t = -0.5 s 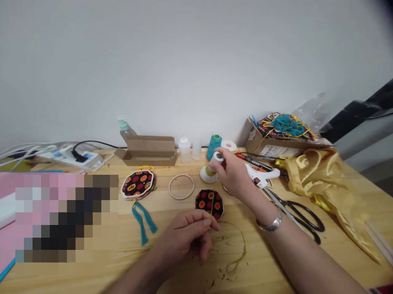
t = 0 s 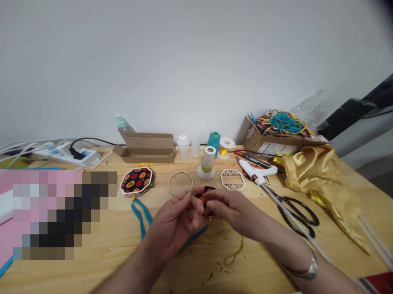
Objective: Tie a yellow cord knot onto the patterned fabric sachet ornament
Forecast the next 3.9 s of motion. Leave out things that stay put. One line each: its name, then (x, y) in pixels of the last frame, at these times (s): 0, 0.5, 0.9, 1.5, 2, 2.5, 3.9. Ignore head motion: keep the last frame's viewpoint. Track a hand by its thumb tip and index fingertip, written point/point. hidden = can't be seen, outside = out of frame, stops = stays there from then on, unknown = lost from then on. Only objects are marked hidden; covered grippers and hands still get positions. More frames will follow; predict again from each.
thin yellow cord strand: (237, 243) (234, 225) (226, 227) (215, 153) (223, 151) (241, 137) (233, 140)
left hand: (194, 197)/(203, 190) (191, 194)/(196, 186) (188, 190)/(191, 182) (207, 154)/(216, 146) (221, 159)/(229, 162) (214, 158)/(216, 171) (221, 156)/(225, 168)
right hand: (208, 203)/(206, 213) (215, 207)/(208, 203) (212, 215)/(214, 223) (221, 151)/(222, 169) (230, 127)/(223, 138) (268, 116)/(261, 126) (250, 116)/(244, 110)

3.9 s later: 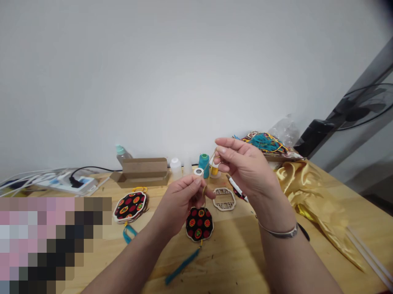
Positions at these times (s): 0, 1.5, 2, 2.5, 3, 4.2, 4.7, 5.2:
thin yellow cord strand: (211, 166) (202, 163) (203, 180) (201, 171) (205, 170) (207, 178) (196, 191) (206, 177)
left hand: (204, 179)/(207, 190) (194, 177)/(200, 168) (200, 176)/(214, 176) (201, 178)/(204, 189) (200, 178)/(207, 182) (204, 185)/(209, 194) (201, 187)/(205, 198) (201, 184)/(204, 197)
right hand: (219, 149)/(217, 143) (216, 154)/(214, 146) (203, 164)/(198, 157) (204, 160)/(200, 155) (208, 157)/(203, 152) (217, 162)/(209, 158) (199, 189)/(190, 196) (212, 172)/(214, 179)

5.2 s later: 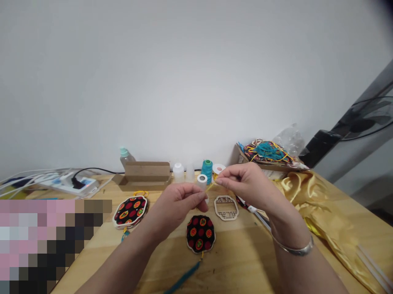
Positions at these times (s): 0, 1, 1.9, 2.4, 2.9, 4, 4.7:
thin yellow cord strand: (211, 185) (197, 182) (191, 175) (190, 176) (198, 185) (201, 195) (204, 187)
left hand: (206, 192)/(209, 206) (198, 183)/(207, 189) (194, 178)/(203, 179) (194, 176)/(200, 178) (203, 186)/(211, 186) (205, 185)/(209, 194) (203, 186)/(209, 196)
right hand: (218, 180)/(219, 187) (204, 182)/(203, 188) (203, 186)/(201, 192) (198, 186)/(199, 192) (201, 181)/(196, 180) (199, 188)/(203, 186) (209, 170)/(206, 181)

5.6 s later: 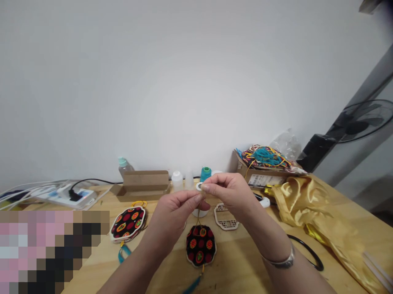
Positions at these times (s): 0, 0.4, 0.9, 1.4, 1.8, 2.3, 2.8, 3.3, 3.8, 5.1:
thin yellow cord strand: (202, 196) (204, 195) (206, 195) (203, 193) (204, 187) (202, 190) (205, 189) (210, 186) (214, 183) (202, 202)
left hand: (202, 195)/(209, 201) (203, 196)/(210, 205) (205, 197)/(213, 209) (204, 194)/(209, 208) (202, 194)/(205, 207) (203, 193)/(207, 211) (203, 194)/(209, 204) (203, 193)/(209, 202) (206, 195)/(209, 207) (196, 191)/(206, 184)
right hand: (203, 186)/(202, 190) (205, 182)/(206, 184) (208, 179)/(207, 184) (205, 184)/(203, 191) (209, 175)/(206, 191) (204, 185)/(204, 194) (210, 177)/(209, 186) (217, 172)/(216, 181) (223, 168)/(226, 179) (205, 186)/(208, 197)

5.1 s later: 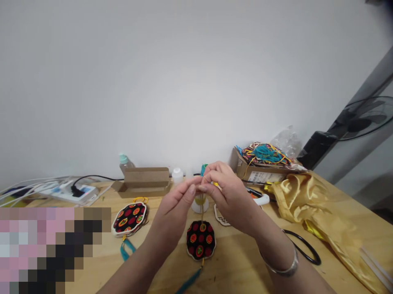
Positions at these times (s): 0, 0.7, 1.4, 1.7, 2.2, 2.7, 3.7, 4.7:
thin yellow cord strand: (201, 198) (200, 188) (200, 187) (202, 187) (202, 187) (203, 185) (202, 191) (204, 190)
left hand: (195, 187)/(205, 180) (201, 189)/(205, 198) (200, 189)/(204, 200) (202, 189)/(205, 200) (202, 188)/(207, 201) (201, 188)/(205, 196) (202, 190)/(206, 200) (202, 191)/(206, 202)
right hand: (204, 182)/(207, 192) (204, 183)/(206, 190) (202, 185)/(200, 188) (205, 183)/(205, 192) (207, 181)/(206, 191) (208, 179)/(204, 184) (212, 187)/(205, 196) (209, 185)/(206, 191)

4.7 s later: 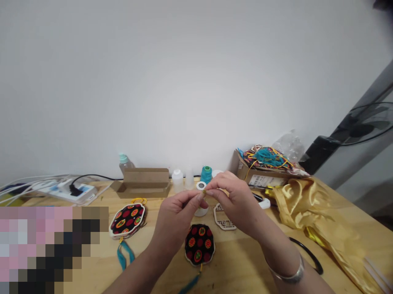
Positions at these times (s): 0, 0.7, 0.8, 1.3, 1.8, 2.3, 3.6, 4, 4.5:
left hand: (203, 195)/(206, 206) (202, 193)/(207, 197) (202, 193)/(206, 196) (203, 193)/(205, 188) (202, 194)/(205, 188) (202, 192)/(205, 193) stops

